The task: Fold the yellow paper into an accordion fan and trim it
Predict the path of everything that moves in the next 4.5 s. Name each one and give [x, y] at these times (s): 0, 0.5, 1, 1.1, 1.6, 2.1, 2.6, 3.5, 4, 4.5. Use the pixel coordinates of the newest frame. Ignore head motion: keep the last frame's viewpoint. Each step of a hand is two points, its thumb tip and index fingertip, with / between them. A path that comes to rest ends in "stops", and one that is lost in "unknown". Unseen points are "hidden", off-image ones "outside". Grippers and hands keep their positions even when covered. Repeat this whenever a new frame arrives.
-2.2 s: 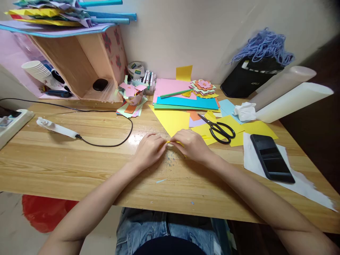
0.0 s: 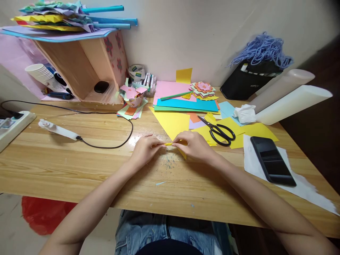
yellow accordion-folded paper: [169, 145] [169, 145] [168, 143] [169, 143] [168, 139] [167, 136] [167, 126] [166, 126] [166, 126] [169, 142]
left hand: [166, 146]/[167, 145] [166, 146]/[168, 147] [161, 145]/[164, 146] [161, 145]/[165, 146] [155, 141]/[157, 142] [151, 136]/[152, 138] [142, 123]/[143, 119] [155, 129]/[155, 133] [148, 126]/[143, 122] [162, 144]/[163, 145]
right hand: [174, 144]/[174, 146] [173, 145]/[172, 147] [176, 143]/[175, 145] [177, 142]/[175, 145] [180, 139]/[179, 141] [182, 136]/[182, 138] [185, 131]/[186, 133] [184, 131]/[180, 132] [183, 129]/[181, 130] [176, 143]/[175, 145]

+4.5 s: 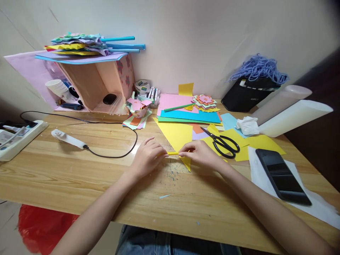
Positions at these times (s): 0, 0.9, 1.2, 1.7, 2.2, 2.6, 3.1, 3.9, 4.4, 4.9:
yellow accordion-folded paper: [173, 153] [173, 156] [172, 143] [174, 155] [172, 156] [172, 152] [170, 160] [171, 148] [177, 169] [175, 146]
left hand: [167, 155]/[167, 156] [170, 157]/[171, 157] [174, 163]/[180, 158] [174, 151]/[174, 155] [169, 148]/[170, 146] [172, 153]/[171, 149] [166, 147]/[166, 144] [153, 133]/[157, 134] [190, 163]/[191, 174] [177, 143]/[180, 146]
right hand: [180, 154]/[179, 156] [175, 156]/[174, 157] [181, 146]/[181, 148] [171, 156]/[176, 151] [172, 157]/[172, 150] [171, 159]/[172, 157] [176, 150]/[173, 161] [193, 152]/[193, 158] [190, 163]/[187, 162] [180, 145]/[179, 140]

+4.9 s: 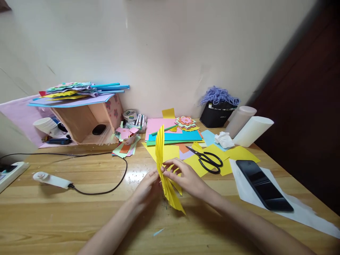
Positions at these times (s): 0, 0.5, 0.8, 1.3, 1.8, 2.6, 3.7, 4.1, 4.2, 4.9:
yellow accordion-folded paper: [162, 172] [159, 161] [156, 164] [155, 166] [153, 165] [160, 162] [164, 163] [157, 157] [157, 158] [154, 143]
black scissors: [207, 160] [207, 160] [207, 160] [207, 160] [207, 160] [207, 160] [207, 160] [207, 160] [204, 160] [196, 168]
left hand: [163, 169]/[166, 171] [162, 169]/[167, 166] [163, 171]/[164, 168] [159, 171]/[162, 172] [158, 172]/[159, 173] [160, 171]/[163, 178] [164, 179]/[167, 183] [155, 164]/[157, 166] [154, 163]/[156, 167] [151, 147]/[152, 150]
right hand: [165, 171]/[165, 165] [166, 173]/[161, 170] [165, 176]/[160, 172] [170, 177]/[166, 175] [168, 179]/[164, 173] [168, 177]/[167, 178] [170, 178]/[168, 179] [191, 148]/[189, 147] [202, 154]/[202, 154] [200, 162]/[186, 168]

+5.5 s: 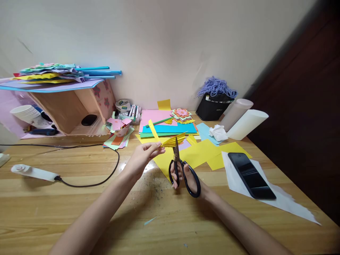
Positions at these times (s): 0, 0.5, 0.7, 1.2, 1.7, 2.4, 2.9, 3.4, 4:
yellow accordion-folded paper: [164, 141] [162, 142] [159, 142] [161, 145] [164, 149] [165, 150] [156, 148] [149, 141] [161, 143]
black scissors: [181, 170] [180, 173] [180, 173] [180, 177] [182, 175] [181, 177] [178, 177] [180, 173] [194, 155]
left hand: [163, 143]/[163, 147] [158, 140]/[158, 144] [155, 139]/[154, 144] [156, 143]/[157, 146] [159, 147]/[159, 150] [160, 147]/[161, 149] [154, 143]/[155, 145] [149, 139]/[153, 140] [166, 148]/[166, 151]
right hand: [186, 164]/[173, 172] [178, 173]/[175, 175] [174, 175]/[174, 176] [187, 178]/[171, 180] [186, 176]/[175, 178] [185, 179]/[173, 178] [167, 182]/[176, 180] [171, 176]/[180, 174] [180, 160]/[181, 151]

